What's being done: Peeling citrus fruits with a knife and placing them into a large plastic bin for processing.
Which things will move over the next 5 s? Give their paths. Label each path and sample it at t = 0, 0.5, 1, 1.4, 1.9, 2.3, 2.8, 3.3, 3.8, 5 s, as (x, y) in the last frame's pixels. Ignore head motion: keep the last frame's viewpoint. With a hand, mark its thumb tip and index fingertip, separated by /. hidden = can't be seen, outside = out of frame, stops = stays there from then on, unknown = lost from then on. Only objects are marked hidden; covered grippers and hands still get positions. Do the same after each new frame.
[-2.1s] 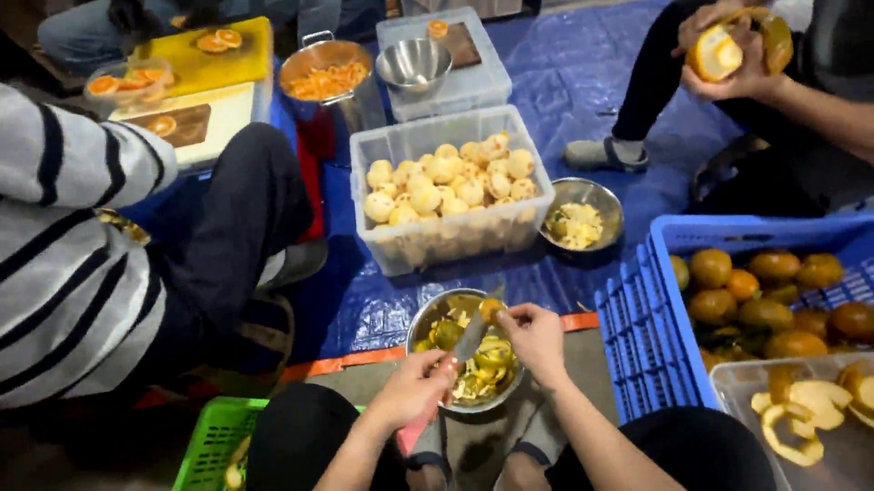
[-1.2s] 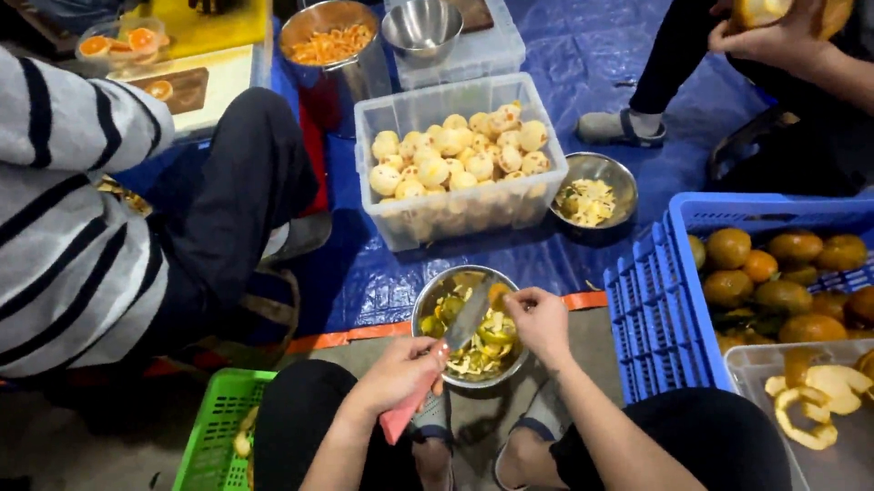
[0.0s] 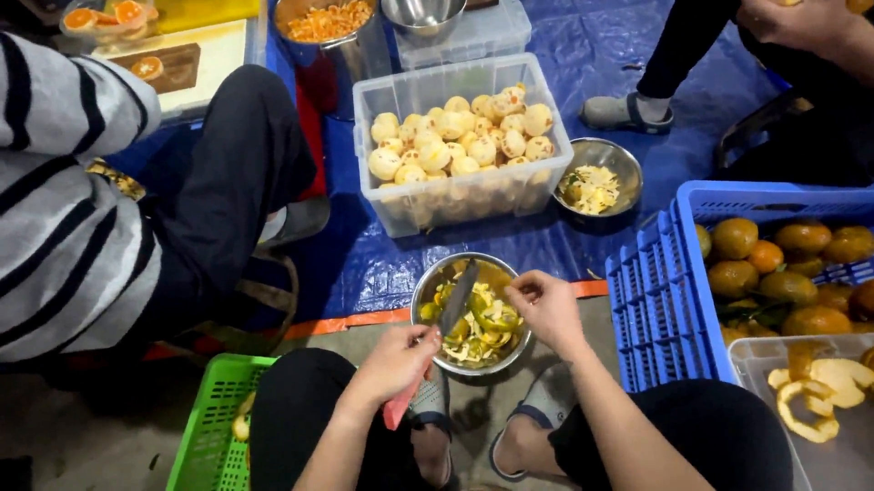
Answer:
kitchen knife with pink handle: (444, 323) (461, 324) (443, 303) (467, 306) (477, 319) (475, 327) (417, 336) (481, 308) (553, 279) (505, 264)
small piece of citrus peel: (500, 289) (502, 284) (536, 262) (498, 290) (486, 300) (513, 273) (521, 287) hidden hidden hidden
left hand: (438, 334)/(446, 347) (454, 335)/(450, 365) (452, 337)/(443, 315) (464, 360)/(450, 348) (464, 356)/(444, 364) (455, 367)/(444, 366) (422, 317)/(426, 317) (467, 365)/(478, 352) (413, 281)/(405, 262) (435, 283)/(426, 247)
right hand: (506, 289)/(509, 292) (510, 289)/(514, 287) (547, 267)/(550, 266) (509, 295)/(500, 289) (483, 307)/(497, 296) (506, 279)/(523, 274) (515, 278)/(517, 290) (486, 354)/(491, 357) (556, 324)/(569, 326) (531, 310)/(533, 292)

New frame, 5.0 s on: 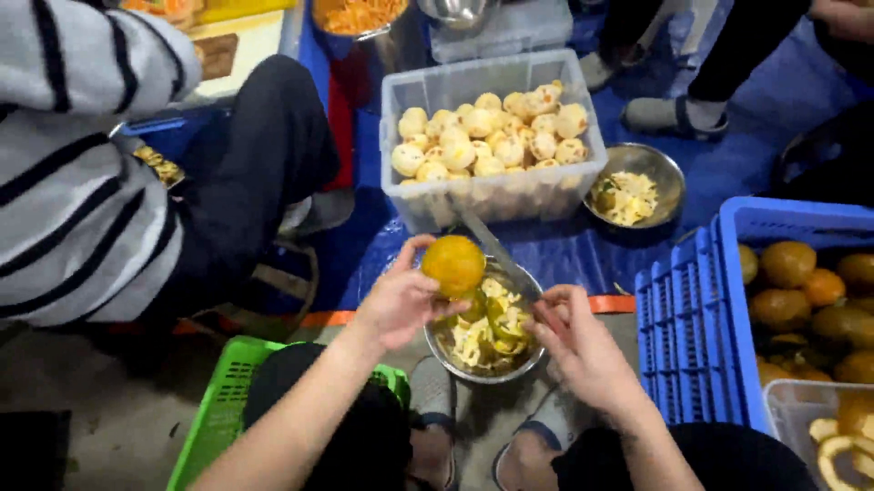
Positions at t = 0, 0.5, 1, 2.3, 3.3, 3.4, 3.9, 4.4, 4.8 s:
kitchen knife with pink handle: (516, 273) (528, 266) (532, 289) (442, 314) (450, 316) (446, 305) (463, 289) (457, 309) (454, 313)
green-orange citrus fruit: (453, 265) (452, 277) (461, 292) (429, 287) (433, 327) (449, 343) (430, 290) (443, 298) (451, 303)
left hand: (438, 288)/(434, 248) (456, 291)/(442, 249) (466, 309)/(453, 269) (400, 273)/(420, 261) (414, 292)/(434, 285) (416, 293)/(436, 293) (452, 317)/(425, 266) (473, 330)/(436, 280) (479, 349)/(450, 280)
right hand: (539, 325)/(543, 306) (541, 321)/(529, 290) (502, 317)/(512, 295) (470, 356)/(482, 332) (484, 357)/(503, 347) (484, 348)/(504, 339) (493, 336)/(486, 303) (479, 353)/(490, 298) (484, 356)/(493, 292)

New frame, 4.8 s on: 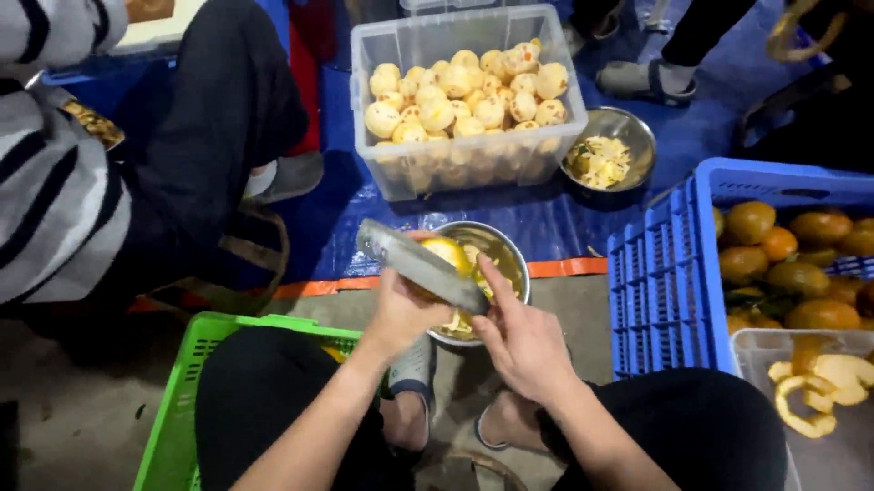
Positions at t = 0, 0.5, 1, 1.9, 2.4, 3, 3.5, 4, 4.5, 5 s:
green-orange citrus fruit: (440, 267) (443, 274) (425, 263) (443, 275) (433, 271) (426, 271) (430, 275) stops
left hand: (470, 313)/(438, 244) (477, 328)/(441, 242) (454, 305)/(429, 231) (473, 332)/(457, 246) (457, 317)/(444, 238) (452, 310)/(434, 234) (466, 320)/(444, 239) (462, 321)/(442, 241) (454, 322)/(436, 239) (458, 328)/(447, 240)
right hand: (476, 319)/(483, 255) (477, 319)/(482, 253) (495, 316)/(498, 251) (493, 319)/(481, 261) (504, 321)/(492, 260) (500, 318)/(492, 259) (495, 316)/(484, 256) (502, 317)/(487, 260) (507, 316)/(491, 260) (491, 317)/(470, 258)

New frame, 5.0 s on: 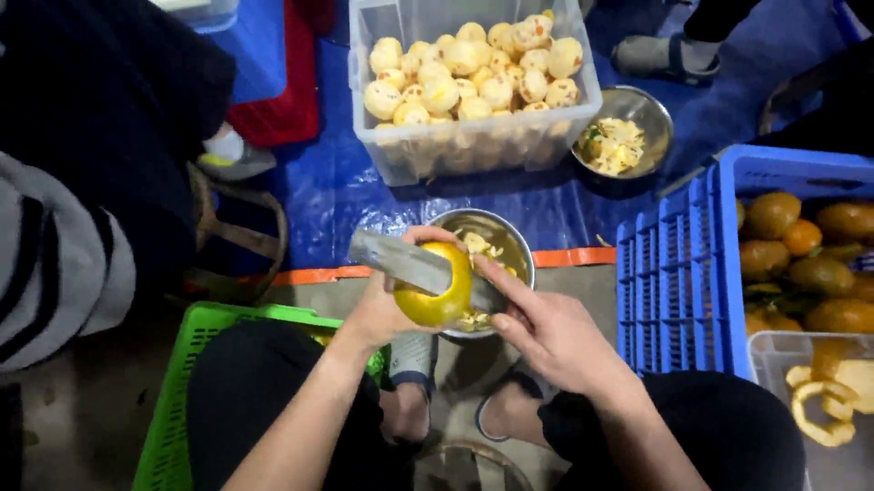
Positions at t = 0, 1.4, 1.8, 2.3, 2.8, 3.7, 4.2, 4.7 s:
green-orange citrus fruit: (433, 280) (442, 281) (439, 280) (440, 267) (427, 261) (423, 260) (434, 267) (424, 266)
left hand: (463, 334)/(453, 239) (459, 336)/(452, 246) (458, 322)/(449, 232) (481, 309)/(450, 222) (461, 309)/(437, 224) (464, 293)/(428, 220) (472, 313)/(453, 229) (465, 308)/(441, 226)
right hand: (498, 321)/(477, 258) (500, 307)/(476, 255) (503, 312)/(482, 258) (495, 309)/(480, 254) (509, 312)/(494, 253) (503, 316)/(492, 248) (496, 313)/(487, 243) (509, 319)/(495, 249)

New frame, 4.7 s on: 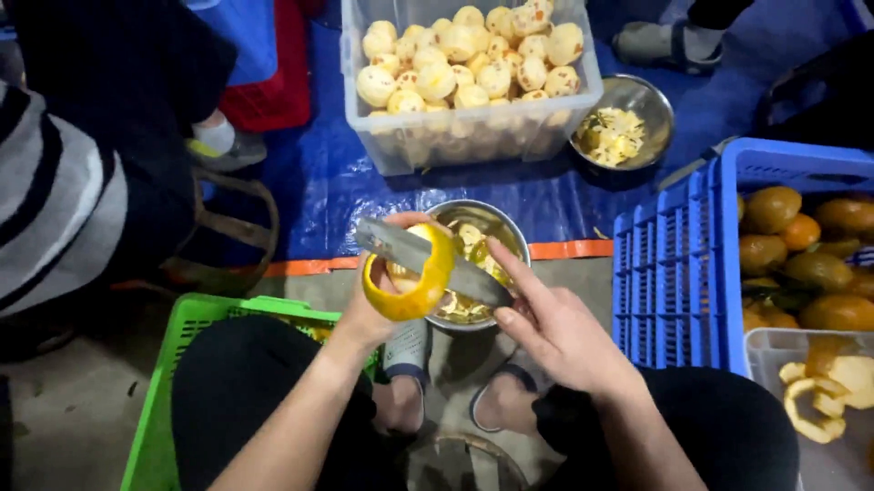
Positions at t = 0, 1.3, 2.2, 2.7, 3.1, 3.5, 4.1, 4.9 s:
kitchen knife with pink handle: (453, 271) (451, 254) (446, 264) (454, 267) (439, 264) (449, 233) (482, 207) (443, 228)
green-orange citrus fruit: (415, 261) (428, 256) (432, 263) (423, 261) (436, 276) (451, 277) (463, 255) (446, 272)
left hand: (458, 305)/(433, 218) (461, 291)/(442, 227) (450, 302)/(444, 229) (442, 301)/(440, 221) (451, 317)/(455, 222) (416, 283)/(436, 225) (442, 253)/(419, 288) (475, 288)/(449, 249)
right hand: (503, 316)/(490, 243) (499, 306)/(484, 236) (494, 313)/(477, 250) (506, 309)/(494, 242) (497, 310)/(471, 244) (519, 297)/(489, 250) (533, 278)/(508, 239) (503, 294)/(484, 238)

